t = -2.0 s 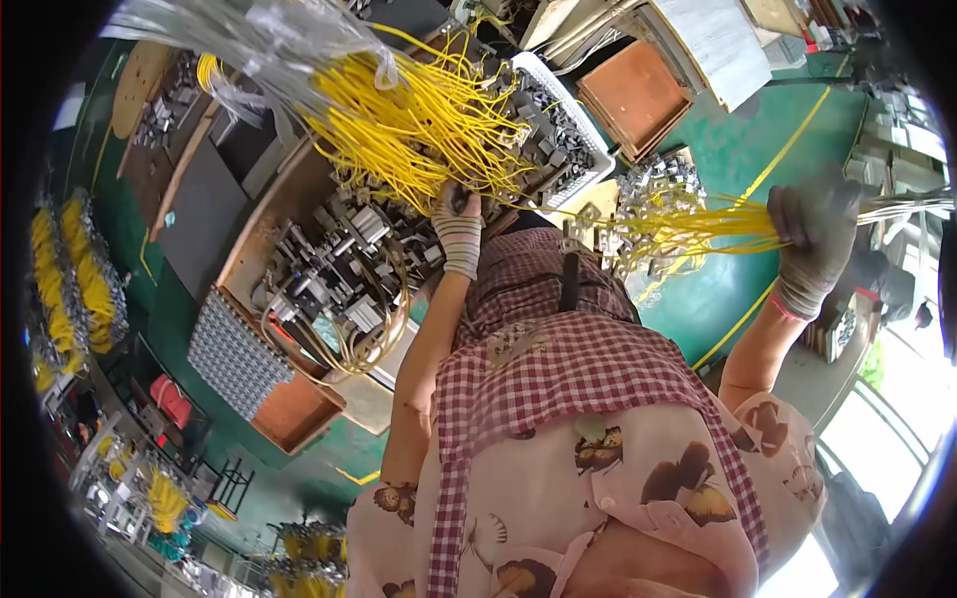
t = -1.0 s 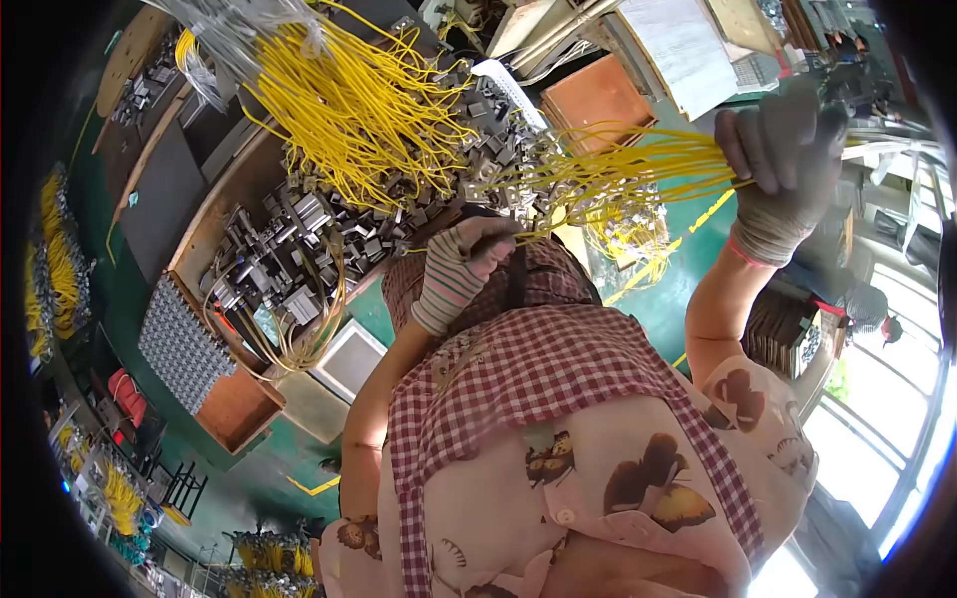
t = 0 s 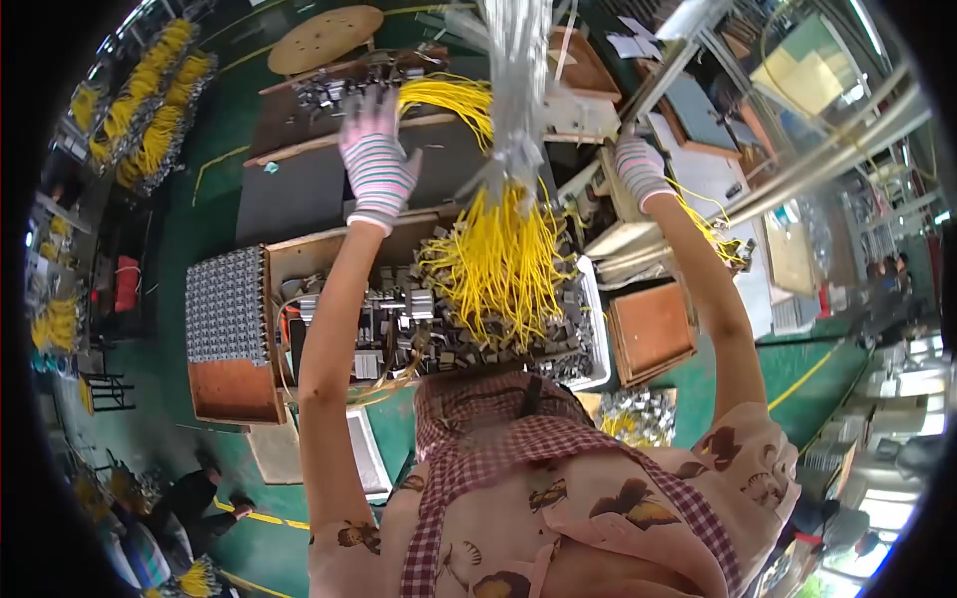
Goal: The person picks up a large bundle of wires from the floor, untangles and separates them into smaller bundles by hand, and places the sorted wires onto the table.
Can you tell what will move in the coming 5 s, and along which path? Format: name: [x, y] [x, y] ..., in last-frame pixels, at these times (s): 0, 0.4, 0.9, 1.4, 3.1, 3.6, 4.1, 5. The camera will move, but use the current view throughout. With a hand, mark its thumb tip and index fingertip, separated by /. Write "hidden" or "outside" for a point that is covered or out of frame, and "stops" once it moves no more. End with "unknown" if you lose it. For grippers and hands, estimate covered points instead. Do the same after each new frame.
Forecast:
large tied bundle of yellow and silver wires: [511, 194] [511, 194] [511, 194] [511, 194] [469, 147] [561, 188] stops
small bundle of yellow and silver wires: [628, 147] [465, 114] [394, 61] [423, 93] hidden hidden hidden hidden
small bundle of yellow and silver wires: hidden hidden hidden hidden [755, 436] [663, 239] [507, 112] [424, 105]
left hand: [413, 148]/[397, 93] [345, 136]/[330, 137] [352, 124]/[344, 121] [393, 181]/[382, 160] [473, 101]/[476, 113] [535, 155]/[540, 109] [375, 138]/[367, 140] [396, 177]/[377, 169]
right hand: [614, 140]/[626, 133] [545, 116]/[547, 104] [405, 74]/[416, 62] [524, 104]/[521, 94] [782, 420]/[770, 420] [650, 241]/[662, 234] [568, 119]/[567, 116] [439, 146]/[418, 118]

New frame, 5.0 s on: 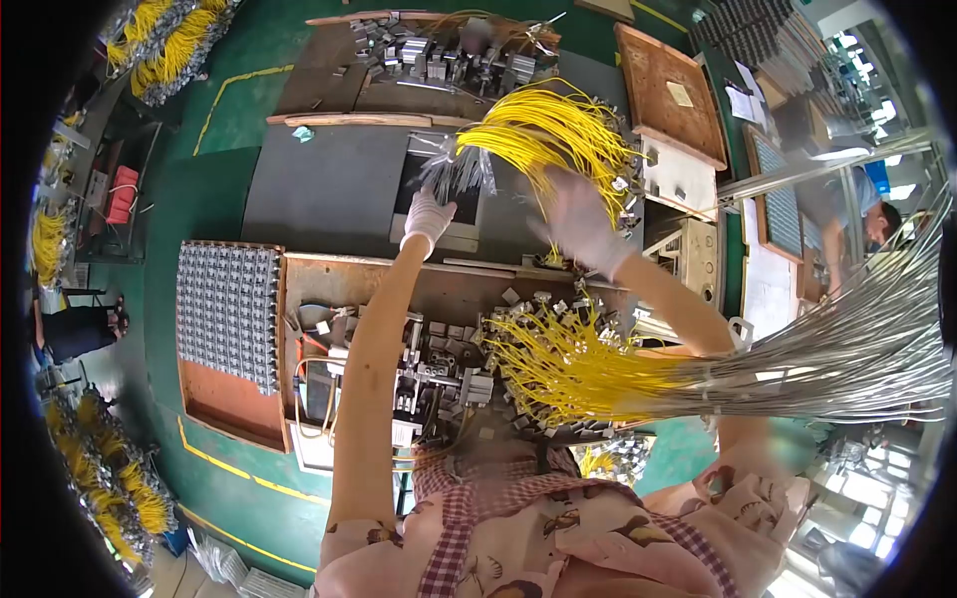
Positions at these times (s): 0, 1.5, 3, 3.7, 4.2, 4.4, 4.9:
large tied bundle of yellow and silver wires: [688, 386] [598, 438] [580, 463] [605, 463] [580, 460] [610, 462] [605, 470]
small bundle of yellow and silver wires: hidden [720, 410] [757, 498] [754, 504] [741, 509] [749, 504] [762, 488]
left hand: [453, 207]/[429, 186] [632, 437]/[619, 428] [603, 464]/[593, 444] [630, 450]/[609, 451] [602, 444]/[588, 438] [631, 445]/[627, 430] [574, 455]/[575, 400]
right hand: [535, 224]/[522, 184] [714, 389]/[704, 385] [763, 490]/[747, 488] [767, 499]/[757, 494] [768, 508]/[759, 504] [773, 506]/[762, 500] [778, 481]/[764, 475]

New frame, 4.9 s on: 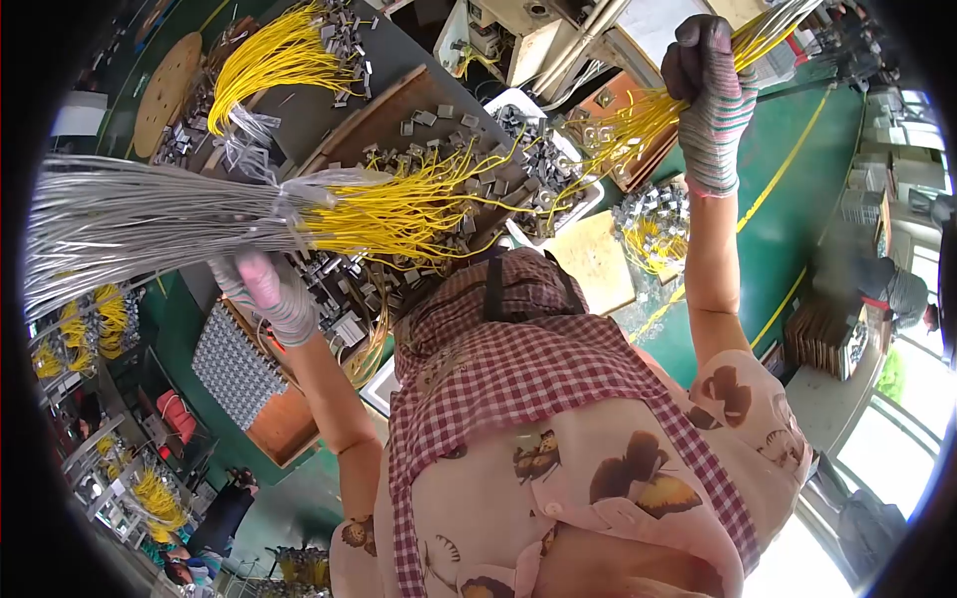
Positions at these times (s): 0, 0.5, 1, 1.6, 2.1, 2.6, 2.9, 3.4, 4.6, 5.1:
large tied bundle of yellow and silver wires: [299, 214] [299, 214] [299, 214] [299, 214] [299, 214] [299, 214] [299, 214] [299, 214] [257, 254] [213, 300]
small bundle of yellow and silver wires: [715, 63] outside [389, 32] [197, 102] [159, 120] [183, 105] [193, 94] hidden hidden hidden
small bundle of yellow and silver wires: hidden hidden hidden hidden hidden hidden hidden hidden [486, 53] [705, 75]
left hand: [222, 249]/[209, 209] [242, 122]/[200, 93] [146, 225]/[131, 207] [213, 178]/[217, 190] [205, 210]/[195, 203] [236, 169]/[223, 166] [245, 190]/[241, 183] [185, 373]/[139, 264] [265, 207]/[275, 225] [187, 284]/[209, 306]
right hand: [717, 24]/[684, 37] outside [341, 43]/[330, 7] [218, 68]/[218, 38] [176, 120]/[175, 93] [231, 103]/[196, 88] [312, 95]/[299, 92] [301, 88]/[294, 90] [449, 50]/[452, 55] [755, 39]/[720, 43]

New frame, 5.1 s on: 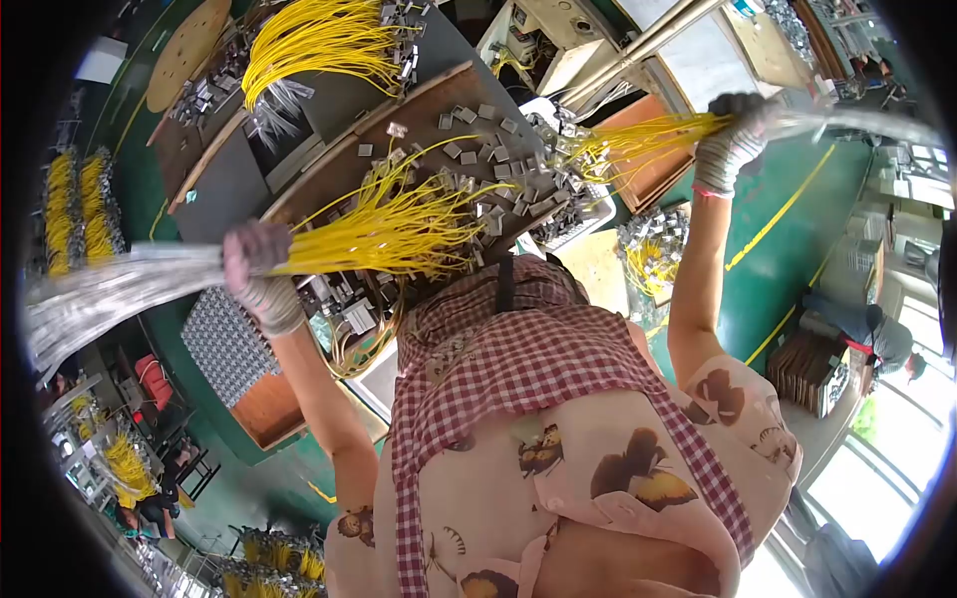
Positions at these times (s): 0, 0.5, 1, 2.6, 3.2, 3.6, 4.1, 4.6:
large tied bundle of yellow and silver wires: [272, 254] [335, 237] [335, 237] [335, 237] [335, 237] [335, 237] [345, 153] [298, 146]
small bundle of yellow and silver wires: [725, 124] [542, 37] [416, 62] [317, 28] [317, 28] hidden hidden hidden
small bundle of yellow and silver wires: hidden hidden hidden hidden hidden hidden [485, 138] [678, 180]
left hand: [234, 236]/[251, 262] [267, 173]/[234, 127] [191, 132]/[180, 154] [271, 166]/[269, 156] [261, 205]/[268, 174] [208, 299]/[201, 201] [377, 120]/[397, 56] [286, 105]/[301, 113]
right hand: [775, 105]/[744, 104] [503, 38]/[513, 30] [435, 86]/[439, 41] [338, 65]/[324, 63] [377, 146]/[355, 142] [449, 185]/[420, 159] [432, 189]/[444, 144] [717, 183]/[643, 196]

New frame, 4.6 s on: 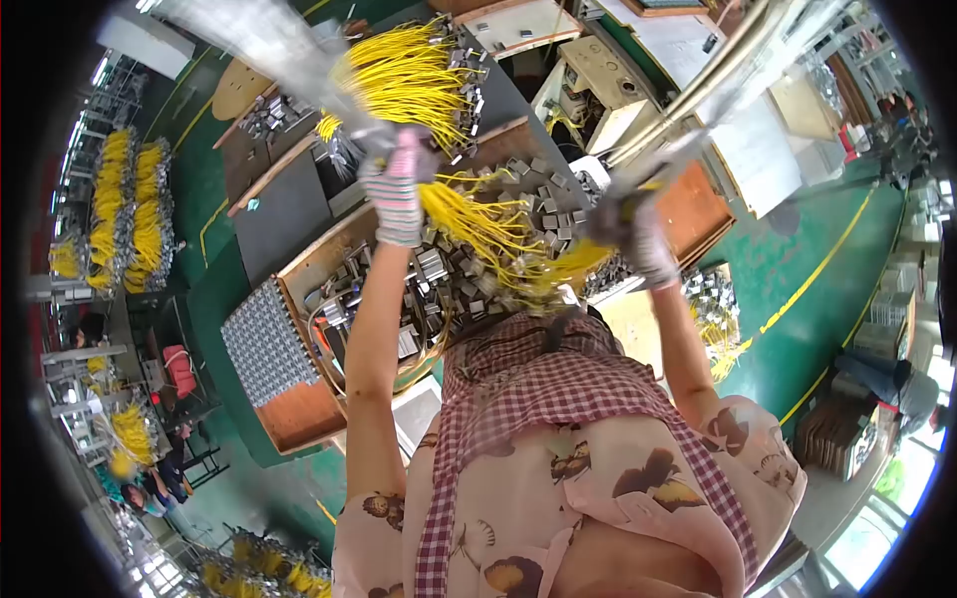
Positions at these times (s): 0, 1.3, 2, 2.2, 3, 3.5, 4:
large tied bundle of yellow and silver wires: [401, 167] [462, 151] [437, 142] stops
small bundle of yellow and silver wires: [636, 202] [713, 204] [593, 72] [513, 56] [267, 32] [299, 71] [296, 59]
left hand: [396, 141]/[402, 149] [476, 132]/[466, 121] [419, 107]/[402, 54] [342, 75]/[337, 71] [261, 152]/[248, 152] [299, 155]/[293, 157] [293, 143]/[259, 127]
right hand: [658, 199]/[617, 218] [705, 176]/[680, 208] [590, 82]/[600, 71] [555, 69]/[559, 44] [250, 30]/[250, 11] [260, 82]/[237, 72] outside

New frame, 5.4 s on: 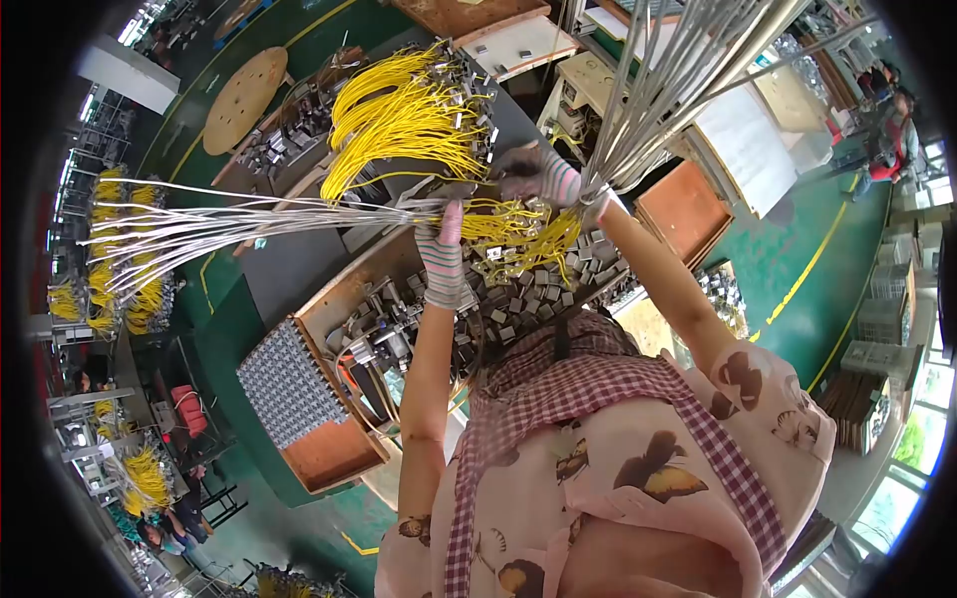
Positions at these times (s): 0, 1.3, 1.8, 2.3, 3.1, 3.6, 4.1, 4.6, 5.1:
large tied bundle of yellow and silver wires: [434, 217] [403, 258] [389, 247] [389, 247] [376, 413] [373, 401] [379, 411] [392, 377] [386, 340]
small bundle of yellow and silver wires: [583, 209] [735, 184] [486, 194] [352, 161] [316, 176] [319, 178] [340, 167] [315, 197] [305, 224]
left hand: [452, 206]/[441, 190] [380, 233]/[409, 244] [369, 252]/[351, 204] [346, 227]/[332, 228] [345, 413]/[366, 383] [338, 399]/[366, 369] [354, 432]/[352, 395] [371, 369]/[393, 364] [346, 380]/[306, 384]
right hand: [502, 191]/[491, 173] [725, 150]/[712, 161] [490, 211]/[495, 171] [417, 160]/[421, 155] [323, 193]/[332, 164] [348, 182]/[358, 157] [360, 165]/[359, 158] [373, 215]/[344, 179] [466, 330]/[451, 304]

